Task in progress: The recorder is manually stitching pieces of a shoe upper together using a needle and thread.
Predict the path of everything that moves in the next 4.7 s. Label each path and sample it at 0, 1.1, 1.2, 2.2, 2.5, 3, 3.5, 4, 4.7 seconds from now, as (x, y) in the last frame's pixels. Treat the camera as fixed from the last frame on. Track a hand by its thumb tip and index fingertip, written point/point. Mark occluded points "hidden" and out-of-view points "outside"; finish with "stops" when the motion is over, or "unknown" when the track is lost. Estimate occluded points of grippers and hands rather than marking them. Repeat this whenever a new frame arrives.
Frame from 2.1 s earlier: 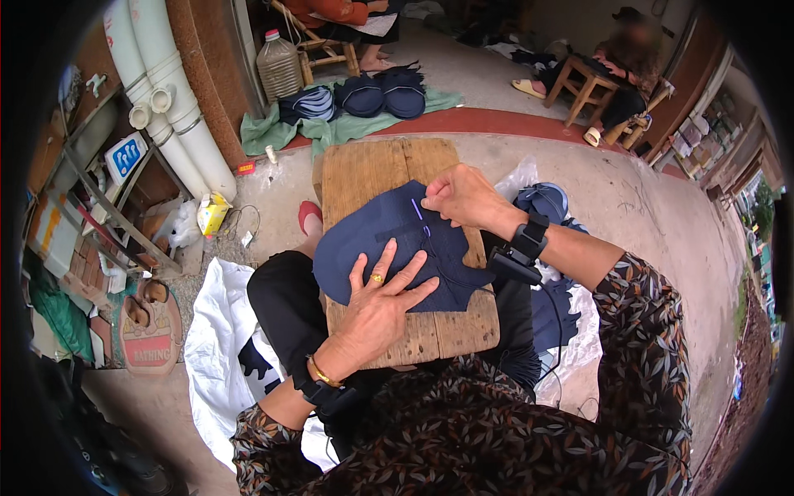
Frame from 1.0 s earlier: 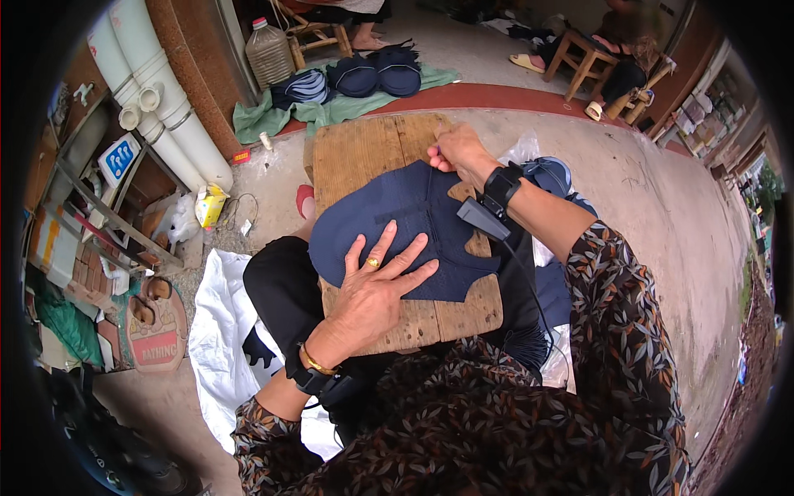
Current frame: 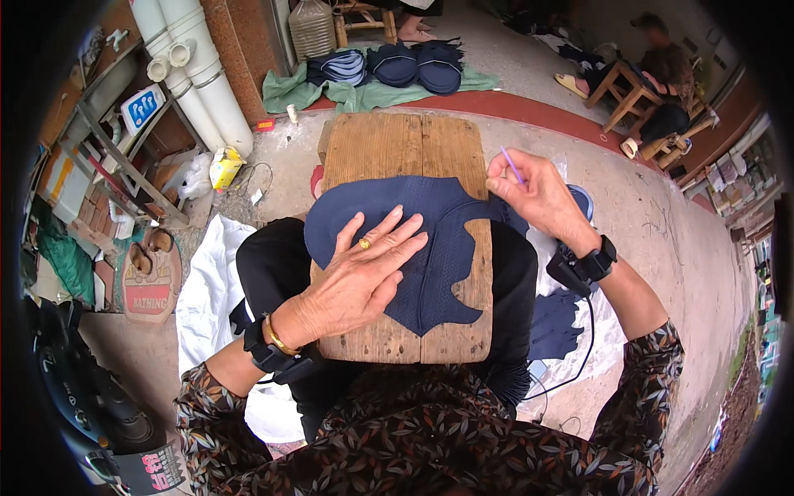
navy fabric shoe upper: (407, 243) hidden hidden hidden (383, 230) (384, 234) (383, 233) (390, 234) (392, 235)
purple needle: (512, 166) (470, 170) (471, 169) (416, 230) (403, 241) (407, 245) (404, 248) (389, 256) (386, 258)
dark lace cord: (457, 208) (435, 246) (436, 246) (403, 254) hidden hidden hidden hidden hidden
right hand: (499, 172)/(503, 169) (467, 175)/(477, 180) (468, 174)/(478, 180) (442, 220)/(432, 212) (427, 231)/(415, 226) (425, 236)/(419, 233) (420, 241)/(415, 235) (420, 232)/(418, 218) (413, 229)/(421, 222)

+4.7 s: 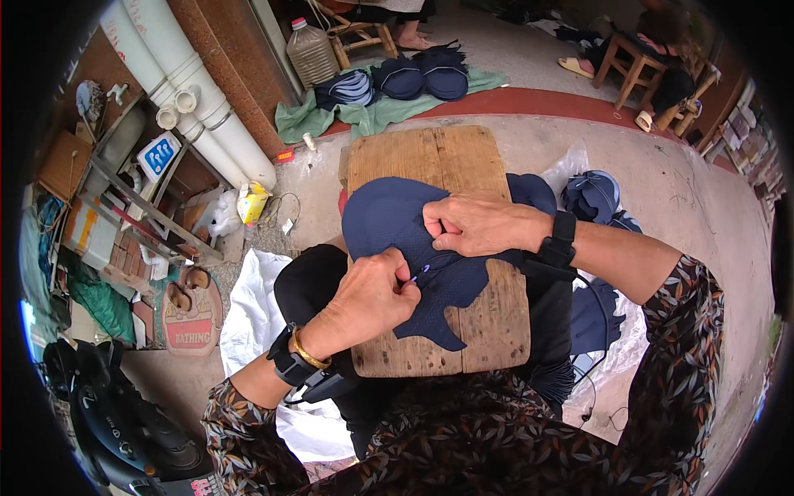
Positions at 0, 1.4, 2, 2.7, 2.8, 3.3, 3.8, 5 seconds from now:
purple needle: (418, 274) (461, 256) (606, 310) (613, 313) (600, 285) (462, 257) (616, 194) (498, 213)
dark lace cord: hidden (431, 162) (525, 319) (509, 328) (486, 353) (487, 332) (538, 301) (459, 337)
left hand: (408, 287)/(396, 287) (437, 277)/(428, 221) (437, 275)/(429, 220) (431, 272)/(428, 218) (432, 271)/(428, 218) (431, 277)/(400, 215) (419, 273)/(394, 216) (463, 229)/(455, 196)
right hand: (441, 242)/(448, 233) (467, 255)/(457, 244) (606, 333)/(578, 335) (598, 330)/(582, 337) (583, 303)/(563, 311) (479, 270)/(467, 258) (617, 222)/(604, 213) (500, 243)/(490, 236)

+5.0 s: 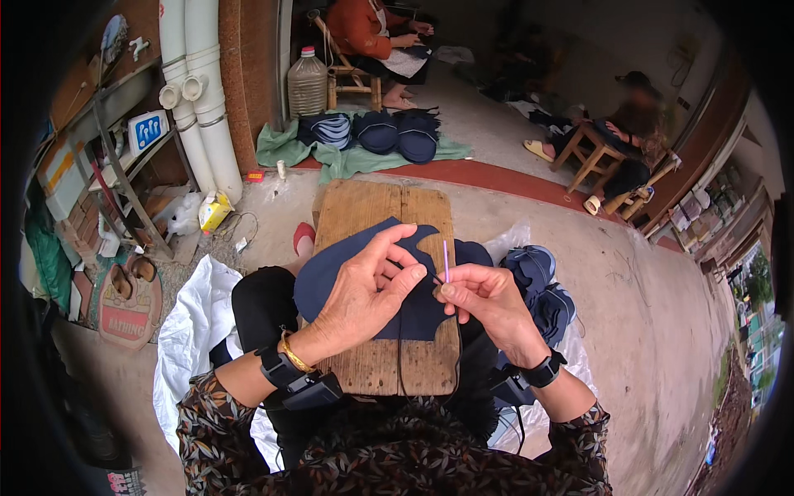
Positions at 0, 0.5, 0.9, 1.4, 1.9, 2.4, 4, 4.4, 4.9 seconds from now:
navy fabric shoe upper: (370, 280) (374, 282) (371, 283) (368, 283) (373, 288) (376, 288) (383, 310) stops
purple needle: (445, 262) (409, 281) (389, 280) (371, 257) (377, 264) (372, 262) (482, 190) (417, 237) (416, 236)
dark lace cord: (399, 360) (399, 363) (401, 369) (398, 370) (402, 381) (401, 381) (444, 240) (403, 271) (402, 270)
left hand: (417, 268)/(414, 243) (373, 295)/(376, 276) (374, 313)/(381, 287) (375, 315)/(382, 291) (372, 315)/(375, 290) (369, 315)/(373, 287) (364, 322)/(388, 314) (369, 329)/(380, 324) (352, 337)/(366, 332)
right hand: (443, 286)/(436, 280) (415, 299)/(410, 291) (404, 295)/(402, 288) (382, 271)/(394, 272) (368, 252)/(380, 243) (370, 260)/(381, 255) (476, 188)/(478, 201) (417, 249)/(427, 257) (417, 246)/(426, 255)

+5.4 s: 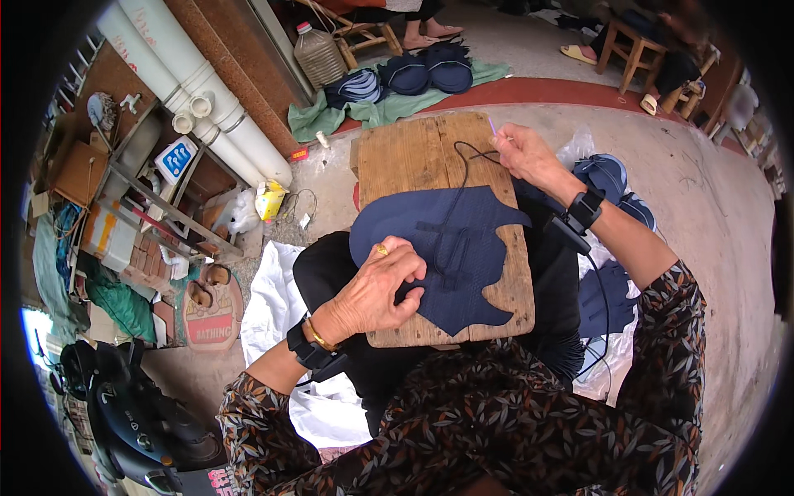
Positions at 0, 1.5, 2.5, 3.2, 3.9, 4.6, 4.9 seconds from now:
navy fabric shoe upper: (437, 253) (434, 255) (432, 256) (431, 257) (432, 262) (424, 196) (434, 195)
purple needle: (493, 128) (548, 99) (437, 238) (428, 247) (411, 254) hidden hidden
dark lace cord: (465, 176) (509, 178) (443, 273) (449, 272) hidden hidden hidden
left hand: (415, 291)/(420, 277) (441, 293)/(422, 275) (433, 297)/(402, 228) (435, 297)/(404, 228) (399, 274)/(394, 232) (390, 259)/(380, 259) (390, 262)/(377, 262)
right hand: (491, 139)/(499, 152) (543, 107)/(543, 117) (469, 230)/(439, 228) (438, 243)/(432, 244) (423, 256)/(414, 254) (393, 247)/(394, 239) (397, 246)/(399, 240)

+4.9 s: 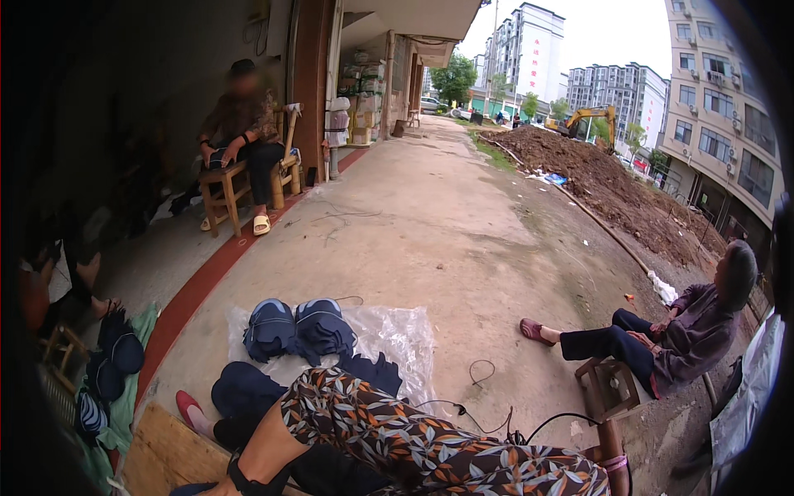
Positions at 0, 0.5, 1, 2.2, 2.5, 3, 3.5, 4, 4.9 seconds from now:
navy fabric shoe upper: (190, 490) outside outside outside outside outside outside outside (179, 475)
dark lace cord: hidden hidden hidden hidden hidden hidden (234, 467) (223, 461) (139, 477)
left hand: outside outside (313, 442)/(304, 411) (323, 446)/(313, 398) (294, 495)/(289, 466) outside outside outside outside

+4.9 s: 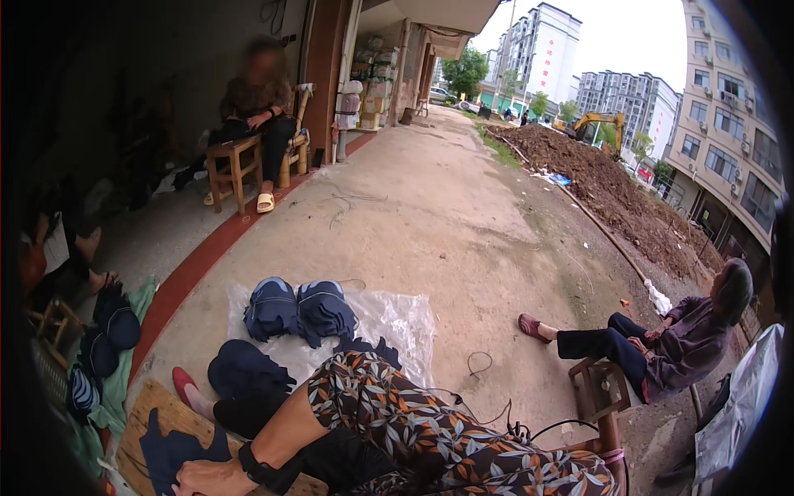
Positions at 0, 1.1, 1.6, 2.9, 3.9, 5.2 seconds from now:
navy fabric shoe upper: (177, 459) (194, 483) (193, 485) outside stops
purple needle: hidden hidden outside (142, 372) outside outside
dark lace cord: (134, 461) outside outside (194, 437) outside outside
left hand: outside/(182, 491) outside/(172, 488) outside/(168, 486) outside stops
right hand: outside outside outside (154, 372)/(151, 377) (236, 488)/(228, 487) outside

